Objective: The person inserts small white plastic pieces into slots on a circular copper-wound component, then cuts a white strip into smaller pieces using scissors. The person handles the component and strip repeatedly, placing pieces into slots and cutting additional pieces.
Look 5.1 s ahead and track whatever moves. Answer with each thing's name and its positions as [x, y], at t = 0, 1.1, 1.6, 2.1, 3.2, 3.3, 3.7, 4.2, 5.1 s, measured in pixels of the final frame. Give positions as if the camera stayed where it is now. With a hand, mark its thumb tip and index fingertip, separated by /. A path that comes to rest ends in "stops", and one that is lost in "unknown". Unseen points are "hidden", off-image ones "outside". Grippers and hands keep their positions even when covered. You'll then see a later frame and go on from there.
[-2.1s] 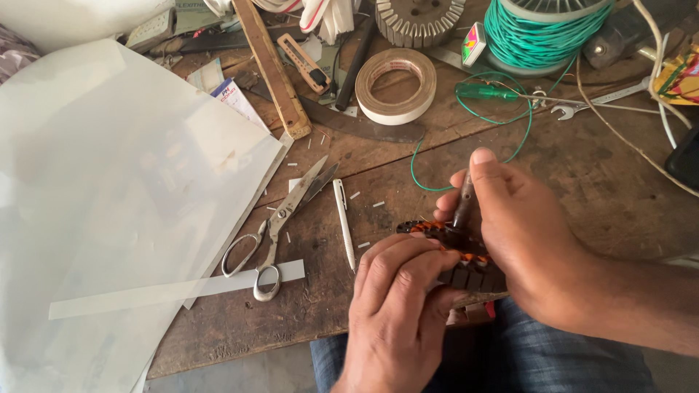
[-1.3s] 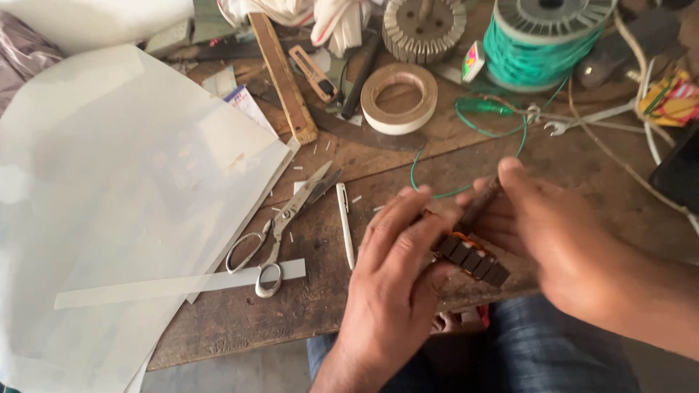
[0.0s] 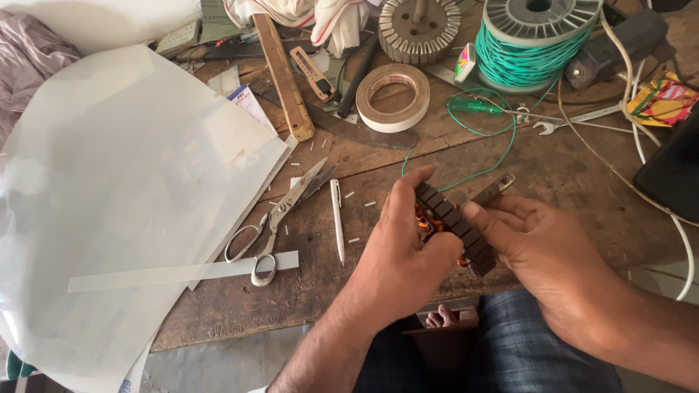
copper-wound circular stator with shaft: [453, 228] [453, 228] [453, 228] [453, 221] [471, 251] [467, 249] stops
left hand: [445, 244]/[421, 172] [443, 246]/[427, 167] [444, 244]/[431, 168] [398, 222]/[396, 196] [436, 294]/[429, 272] [447, 290]/[438, 267] [463, 286]/[448, 295] [457, 289]/[452, 285] [452, 279]/[446, 282]
right hand: [473, 207]/[464, 219] [476, 211]/[463, 228] [482, 215]/[468, 228] [506, 187]/[494, 197] [461, 182]/[452, 177] stops

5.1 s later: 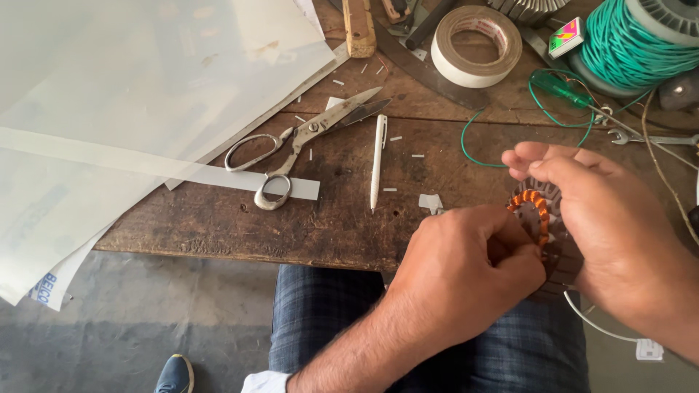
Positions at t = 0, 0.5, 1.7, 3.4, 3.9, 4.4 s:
left hand: [530, 261]/[510, 262] [411, 228]/[415, 188] [515, 263]/[529, 250] [452, 295]/[462, 280] outside [483, 289]/[495, 276]
right hand: [540, 168]/[525, 156] [531, 154]/[520, 147] [536, 156]/[525, 151] unknown

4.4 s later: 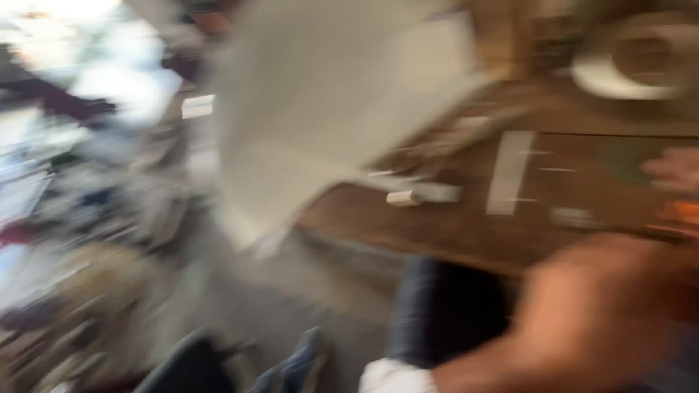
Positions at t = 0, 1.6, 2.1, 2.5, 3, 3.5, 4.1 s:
left hand: [614, 304]/[630, 292] outside/[260, 382] outside [503, 324]/[527, 305] [670, 285]/[673, 266] [673, 306]/[665, 286] [675, 286]/[690, 265]

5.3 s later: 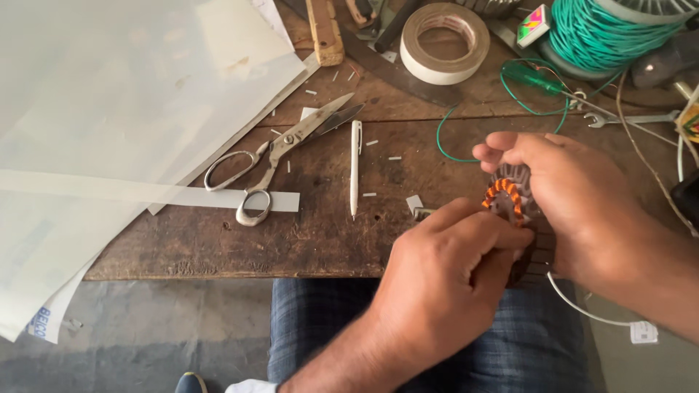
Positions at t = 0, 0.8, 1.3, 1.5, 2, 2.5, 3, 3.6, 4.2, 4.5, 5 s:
copper-wound circular stator with shaft: [511, 214] [506, 229] [491, 205] [500, 215] [504, 218] [484, 224] [490, 225] [489, 226] [495, 225] [508, 210] [513, 209]
small white plastic piece: hidden [505, 257] [509, 215] [514, 231] hidden hidden hidden hidden hidden hidden hidden
left hand: [507, 251]/[517, 239] [495, 254]/[501, 241] [499, 227]/[499, 200] [504, 237]/[502, 216] [491, 244]/[520, 228] [499, 245]/[490, 244] [523, 256]/[496, 238] [531, 254]/[524, 215] [509, 245]/[530, 209] [522, 231]/[517, 147] [524, 235]/[489, 136]
right hand: [504, 149]/[492, 150] [495, 152]/[479, 152] [506, 171]/[488, 179] [492, 179]/[484, 186] [499, 180]/[491, 183] [488, 190]/[480, 199] [492, 191]/[484, 201] [491, 194]/[483, 200] [495, 196]/[491, 199] [526, 188]/[512, 198] [549, 192]/[519, 196]

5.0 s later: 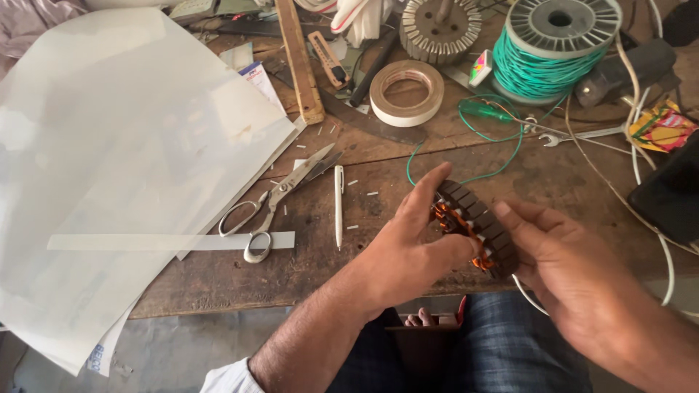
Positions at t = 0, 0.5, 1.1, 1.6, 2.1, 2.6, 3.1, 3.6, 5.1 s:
copper-wound circular stator with shaft: [474, 228] [472, 227] [470, 227] [470, 224] [461, 237] [478, 231] [484, 229] [492, 230] [480, 228]
small white plastic piece: hidden hidden hidden hidden [390, 231] [390, 231] [390, 231] [390, 231] [457, 249]
left hand: [471, 250]/[442, 168] [471, 243]/[433, 166] [474, 231]/[450, 173] [467, 232]/[432, 164] [429, 253]/[418, 259] [409, 247]/[399, 222] [457, 259]/[458, 261] [421, 251]/[426, 248] [449, 265]/[442, 247]
right hand: [507, 209]/[486, 215] [503, 210]/[487, 218] [502, 211]/[489, 221] [497, 204]/[484, 217] [516, 206]/[496, 221] [469, 168]/[461, 171] [479, 172]/[469, 170] [484, 168]/[475, 166] [470, 173]/[462, 170]

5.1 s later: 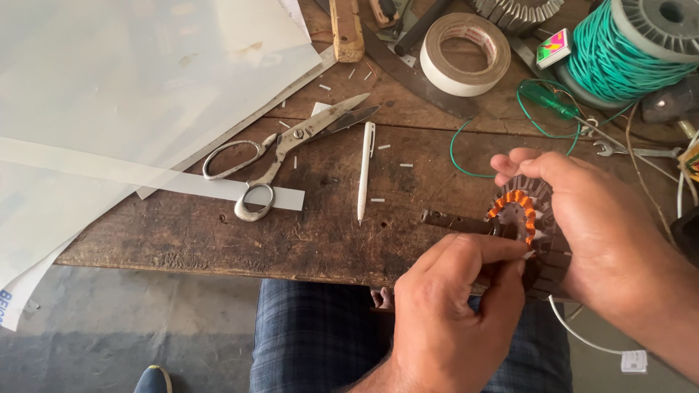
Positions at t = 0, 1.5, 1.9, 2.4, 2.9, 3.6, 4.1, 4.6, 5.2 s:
copper-wound circular stator with shaft: [526, 230] [524, 235] [524, 233] [522, 229] [518, 229] [529, 225] [513, 235] [503, 241] [512, 243]
small white plastic piece: [529, 254] hidden hidden hidden hidden [522, 236] [527, 248] hidden hidden
left hand: [515, 271]/[515, 251] [511, 284]/[518, 260] [508, 297]/[515, 278] [506, 281]/[526, 268] [518, 271]/[526, 257] [484, 249]/[526, 218] [511, 258]/[525, 241] [499, 263]/[512, 254] [517, 272]/[548, 235]
right hand: [535, 167]/[521, 161] [536, 169]/[519, 165] [538, 173]/[521, 167] [529, 167]/[516, 162] [529, 167]/[516, 164] [528, 144]/[498, 153] [503, 194]/[495, 199] [508, 195]/[497, 205] [509, 203]/[498, 206]

